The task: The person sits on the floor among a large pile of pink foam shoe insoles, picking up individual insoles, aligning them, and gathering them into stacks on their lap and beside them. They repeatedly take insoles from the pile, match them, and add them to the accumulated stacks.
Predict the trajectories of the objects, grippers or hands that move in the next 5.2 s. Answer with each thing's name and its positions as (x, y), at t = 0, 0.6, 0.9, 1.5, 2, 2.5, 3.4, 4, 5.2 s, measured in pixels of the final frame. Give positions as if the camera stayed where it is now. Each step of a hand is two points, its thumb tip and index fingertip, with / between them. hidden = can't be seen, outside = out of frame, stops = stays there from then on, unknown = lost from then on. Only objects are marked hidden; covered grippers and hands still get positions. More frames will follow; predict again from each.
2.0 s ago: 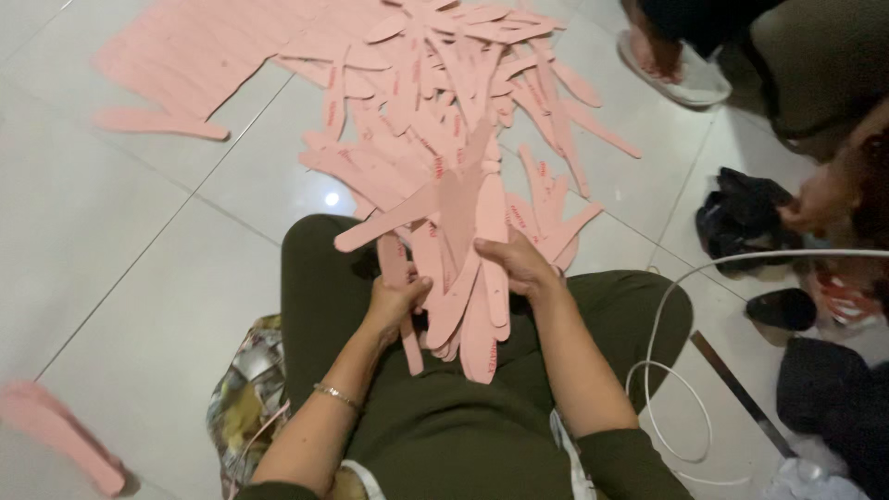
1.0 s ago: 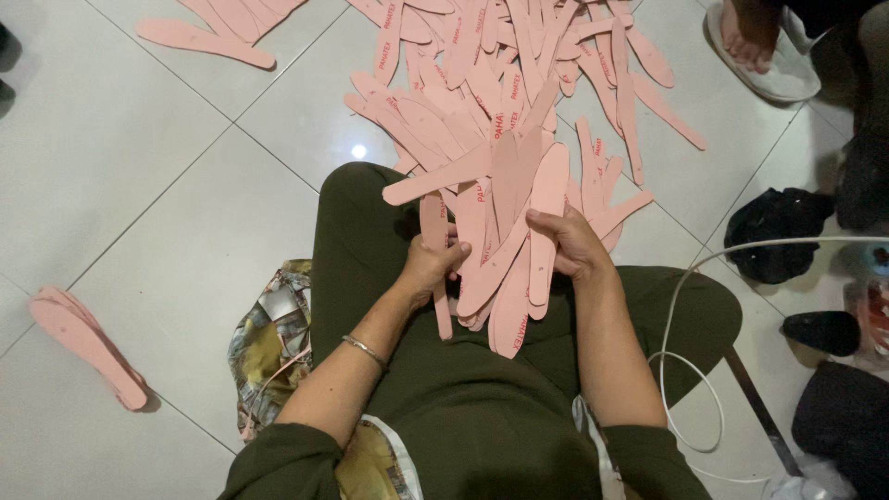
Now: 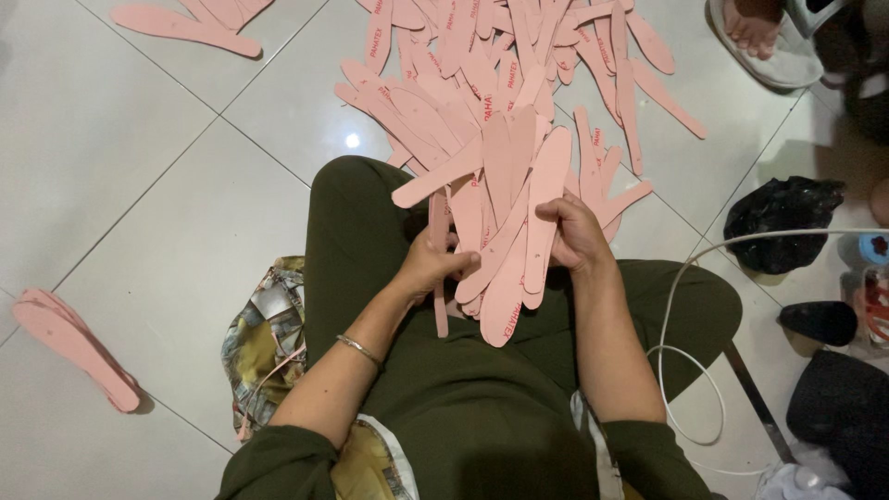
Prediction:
thin stack of pink insoles: (439, 261) (437, 257) (427, 252) (419, 241) (395, 191) (322, 206) (366, 225) (452, 253) (422, 248)
fanned bunch of pink insoles: (533, 233) (566, 216) (641, 188) hidden hidden hidden hidden hidden hidden
handful of printed pink insoles: hidden hidden hidden hidden (542, 184) (538, 170) (508, 173) (509, 167) (489, 181)
left hand: (474, 256)/(466, 226) (471, 253)/(465, 239) (459, 238)/(452, 226) (451, 223)/(444, 216) (421, 156)/(393, 130) (320, 163)/(306, 142) (379, 187)/(383, 173) (459, 231)/(487, 208) (442, 219)/(452, 201)
right hand: (543, 206)/(527, 180) (589, 194)/(591, 158) (679, 189)/(711, 169) (570, 196)/(574, 191) (510, 217)/(519, 202) (524, 222)/(561, 186) (515, 196)/(512, 187) (517, 219)/(502, 199) (499, 226)/(523, 202)

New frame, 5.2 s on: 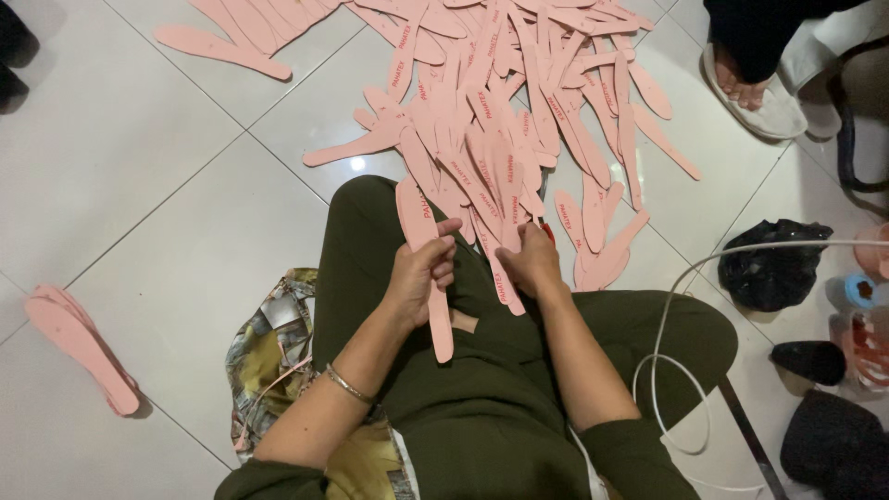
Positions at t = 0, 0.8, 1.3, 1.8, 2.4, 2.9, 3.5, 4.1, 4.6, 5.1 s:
thin stack of pink insoles: (426, 268) (435, 270) (434, 270) (432, 272) (424, 265) (443, 295) (454, 296) (456, 291) (445, 283) (419, 257)
pink insole with red lettering: hidden (482, 236) (495, 213) (499, 195) (504, 189) (516, 208) (566, 159) (553, 174) (535, 174) (537, 174)
single pink insole: hidden (459, 246) (461, 278) (455, 268) (448, 262) (454, 297) (460, 297) (461, 290) (453, 283) (441, 217)
left hand: (448, 241)/(458, 225) (473, 253)/(466, 246) (444, 245)/(462, 227) (439, 240)/(460, 223) (431, 244)/(450, 227) (478, 284)/(474, 273) (486, 282)/(489, 272) (490, 291)/(490, 268) (488, 277)/(482, 253) (444, 227)/(453, 215)
right hand: (501, 252)/(524, 230) (499, 295)/(507, 286) (534, 245)/(513, 256) (543, 228)/(519, 256) (536, 247)/(524, 254) (541, 232)/(558, 229) (562, 221)/(564, 222) (579, 215)/(542, 213) (547, 225)/(550, 212) (544, 240)/(538, 207)

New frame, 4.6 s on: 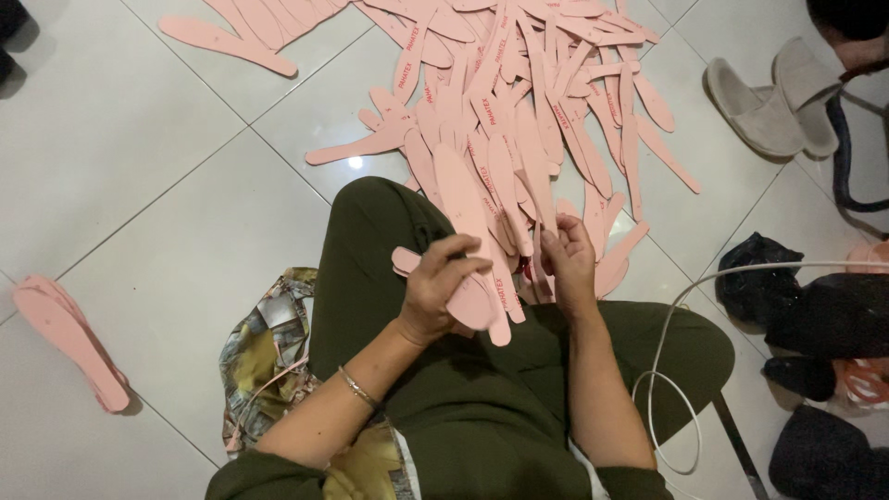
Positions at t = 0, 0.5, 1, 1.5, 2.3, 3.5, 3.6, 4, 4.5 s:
thin stack of pink insoles: (444, 287) (419, 260) (434, 268) (397, 202) (404, 207) (409, 214) (409, 214) (410, 215) (407, 225)
single pink insole: (453, 287) (443, 221) (468, 247) hidden hidden hidden hidden hidden hidden
loose bunch of pink insoles: hidden hidden hidden hidden (539, 175) (524, 104) (573, 89) (571, 195) (571, 195)
left hand: (487, 283)/(483, 259) (445, 231)/(454, 220) (462, 240)/(468, 236) (384, 160)/(407, 153) (392, 165)/(421, 162) (399, 170)/(428, 170) (397, 169)/(426, 169) (397, 172)/(428, 171) (395, 183)/(425, 183)
right hand: (547, 232)/(550, 219) (543, 247)/(538, 214) (497, 277)/(485, 261) (455, 235)/(464, 180) (536, 195)/(568, 160) (533, 159)/(535, 120) (561, 148)/(571, 131) (589, 189)/(629, 154) (473, 203)/(500, 147)

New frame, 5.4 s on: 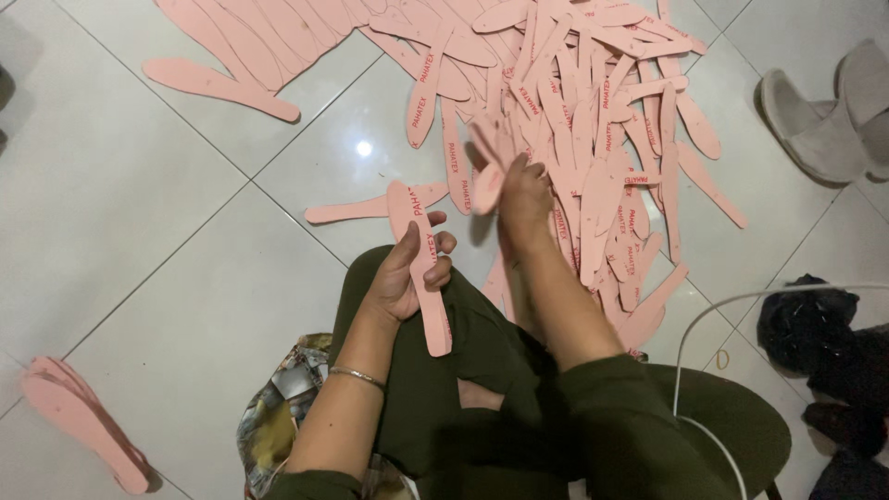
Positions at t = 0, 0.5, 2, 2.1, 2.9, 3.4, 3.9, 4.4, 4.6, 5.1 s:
thin stack of pink insoles: (421, 267) (413, 273) (419, 269) (417, 269) (415, 273) (419, 271) (424, 276) (402, 336) (388, 357) (380, 366)
loose bunch of pink insoles: (507, 167) (697, 152) (567, 182) (567, 182) hidden hidden hidden hidden hidden hidden
few pink insoles: hidden hidden (524, 286) (523, 284) (595, 116) (588, 136) hidden hidden hidden hidden
left hand: (407, 223)/(441, 218) (409, 217)/(442, 213) (404, 212)/(436, 208) (402, 210)/(434, 205) (397, 203)/(427, 197) (407, 204)/(439, 198) (418, 194)/(454, 187) (454, 242)/(438, 246) (450, 253)/(428, 234) (268, 253)/(191, 258)
right hand: (509, 185)/(528, 152) (695, 174)/(692, 146) (511, 268)/(500, 266) (507, 267)/(501, 272) (628, 136)/(646, 120) (564, 252)/(605, 211) (593, 238)/(622, 209) (578, 246)/(618, 208) (579, 244)/(617, 212) (588, 232)/(642, 190)

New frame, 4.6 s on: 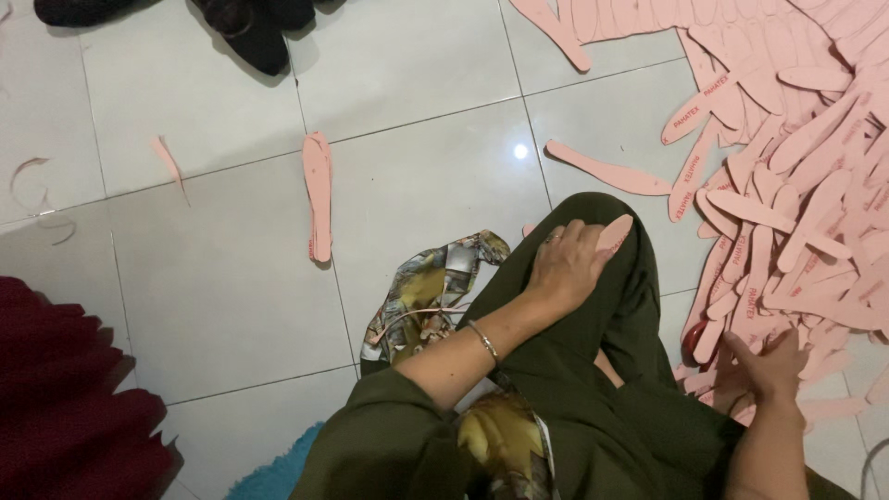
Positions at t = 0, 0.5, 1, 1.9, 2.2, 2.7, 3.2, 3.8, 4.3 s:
thick stack of pink insoles: (318, 196) (318, 196) (321, 195) (600, 306) (629, 338) (628, 348) (633, 353) (635, 368) (622, 350)
left hand: (609, 254)/(599, 228) (459, 169)/(412, 138) (334, 201)/(313, 204) (564, 280)/(586, 309) (605, 347)/(618, 324) (600, 340)/(622, 317) (596, 341)/(621, 325) (581, 366)/(613, 349) (576, 340)/(602, 337)
right hand: (717, 331)/(776, 328) (734, 325)/(821, 322) (732, 335)/(807, 331) (614, 325)/(634, 290) (626, 328)/(650, 306) (658, 346)/(638, 314) (663, 366)/(637, 318) (655, 399)/(639, 334) (641, 382)/(625, 326)

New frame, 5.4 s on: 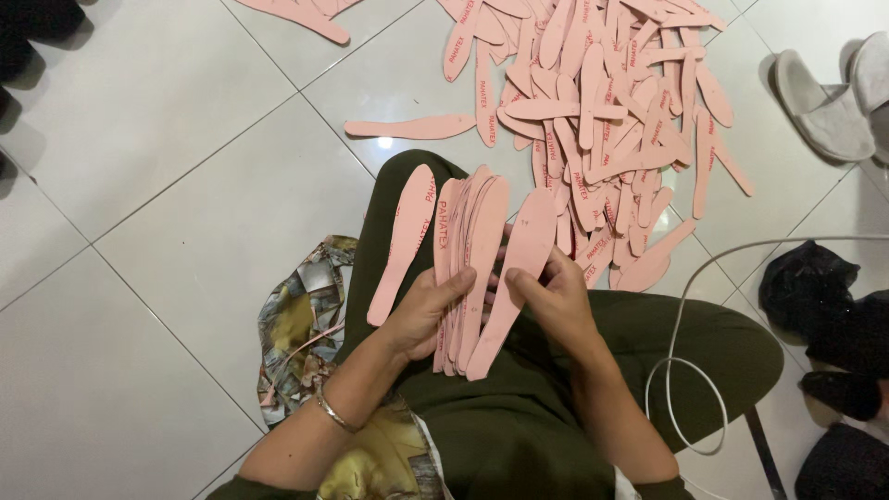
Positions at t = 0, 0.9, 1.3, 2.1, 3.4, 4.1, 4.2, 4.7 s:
thick stack of pink insoles: (479, 274) (515, 278) (533, 295) (196, 297) (93, 290) (131, 308) (127, 304) (111, 296)
left hand: (467, 271)/(488, 267) (503, 342)/(513, 309) (512, 343)/(505, 295) (208, 308)/(176, 303) (111, 296)/(71, 288) (157, 291)/(85, 304) (155, 291)/(106, 305) (144, 264)/(64, 272)
right hand: (514, 271)/(508, 241) (474, 300)/(509, 224) (487, 310)/(545, 230) (514, 274)/(523, 234) (522, 276)/(520, 256) (525, 281)/(521, 259) (539, 268)/(537, 247) (552, 230)/(603, 179)

